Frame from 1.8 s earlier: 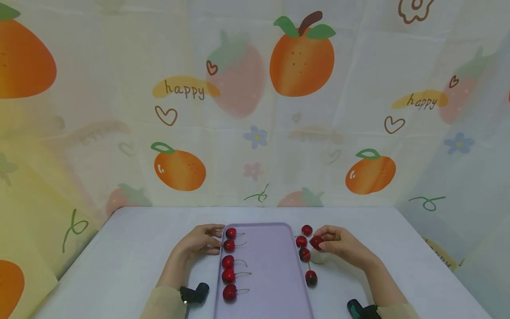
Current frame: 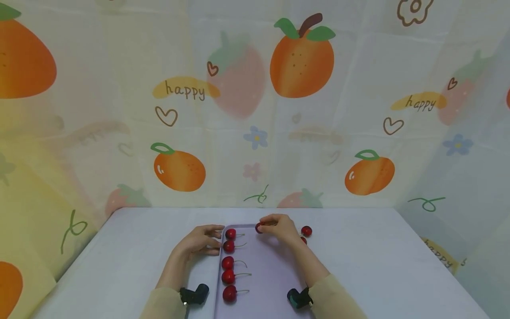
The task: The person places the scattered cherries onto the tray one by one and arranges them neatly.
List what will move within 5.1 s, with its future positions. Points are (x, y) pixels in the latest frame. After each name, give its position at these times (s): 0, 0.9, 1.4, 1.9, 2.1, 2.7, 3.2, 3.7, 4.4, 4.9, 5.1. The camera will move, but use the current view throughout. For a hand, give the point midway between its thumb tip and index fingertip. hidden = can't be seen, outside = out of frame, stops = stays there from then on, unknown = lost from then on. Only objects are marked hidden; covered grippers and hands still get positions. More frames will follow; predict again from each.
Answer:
red cherry: (260, 228) (240, 247) (240, 247) (240, 247) (240, 247) (242, 243) (249, 233) (252, 229) stops
right hand: (255, 224) (250, 236) (244, 251) (240, 255) (239, 256) (244, 251) (254, 234) (257, 228) (260, 229) (260, 223) (263, 216)

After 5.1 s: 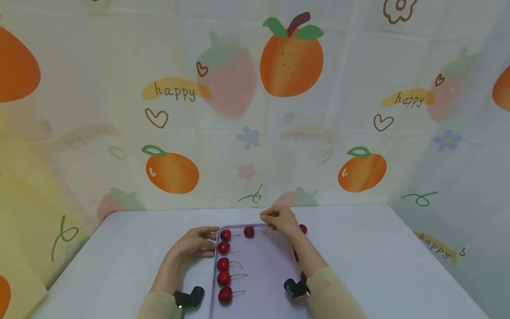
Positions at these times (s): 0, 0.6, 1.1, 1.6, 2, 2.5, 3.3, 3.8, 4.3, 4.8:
red cherry: (296, 253) (296, 253) (296, 253) (296, 253) (296, 253) (300, 253) (300, 250) (300, 247) (291, 240) (275, 231)
right hand: (257, 216) (290, 210) (306, 234) (312, 255) (310, 261) (308, 262) (309, 257) (309, 253) (301, 246) (284, 236)

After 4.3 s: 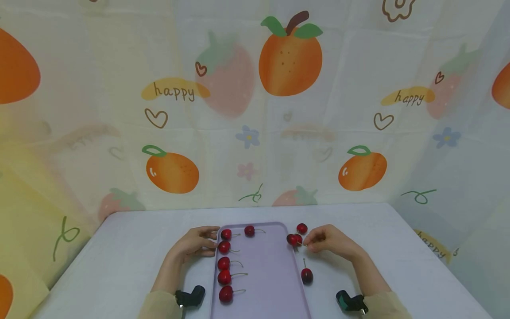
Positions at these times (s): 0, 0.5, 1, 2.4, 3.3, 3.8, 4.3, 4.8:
red cherry: (292, 239) (275, 230) (262, 230) (249, 241) stops
right hand: (301, 245) (284, 236) (270, 233) (258, 243) (261, 241) (261, 239) (264, 232) (280, 227)

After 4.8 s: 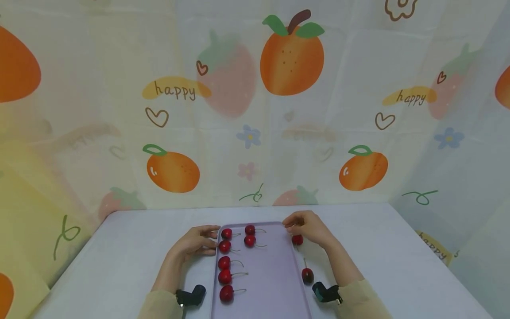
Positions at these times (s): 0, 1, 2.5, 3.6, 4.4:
dark red cherry: (308, 276) (308, 276) (308, 276) (302, 267) (292, 253)
right hand: (281, 226) (299, 249) (301, 261) (302, 256) (296, 246)

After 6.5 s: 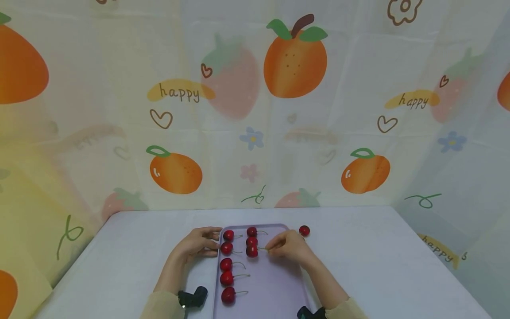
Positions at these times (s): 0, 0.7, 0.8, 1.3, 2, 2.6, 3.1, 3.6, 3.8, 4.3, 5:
right hand: (264, 251) (263, 255) (263, 254) (264, 254) (274, 237) (295, 228) (304, 226) stops

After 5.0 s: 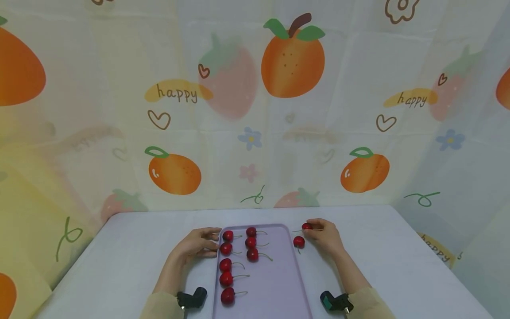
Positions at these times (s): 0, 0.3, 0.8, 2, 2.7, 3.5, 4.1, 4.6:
red cherry: (307, 228) (307, 225) (306, 222) (280, 242) (265, 259) (263, 268) (257, 265) (257, 265)
right hand: (302, 227) (302, 223) (300, 218) (276, 238) (260, 253) (259, 261) (261, 262) (264, 258)

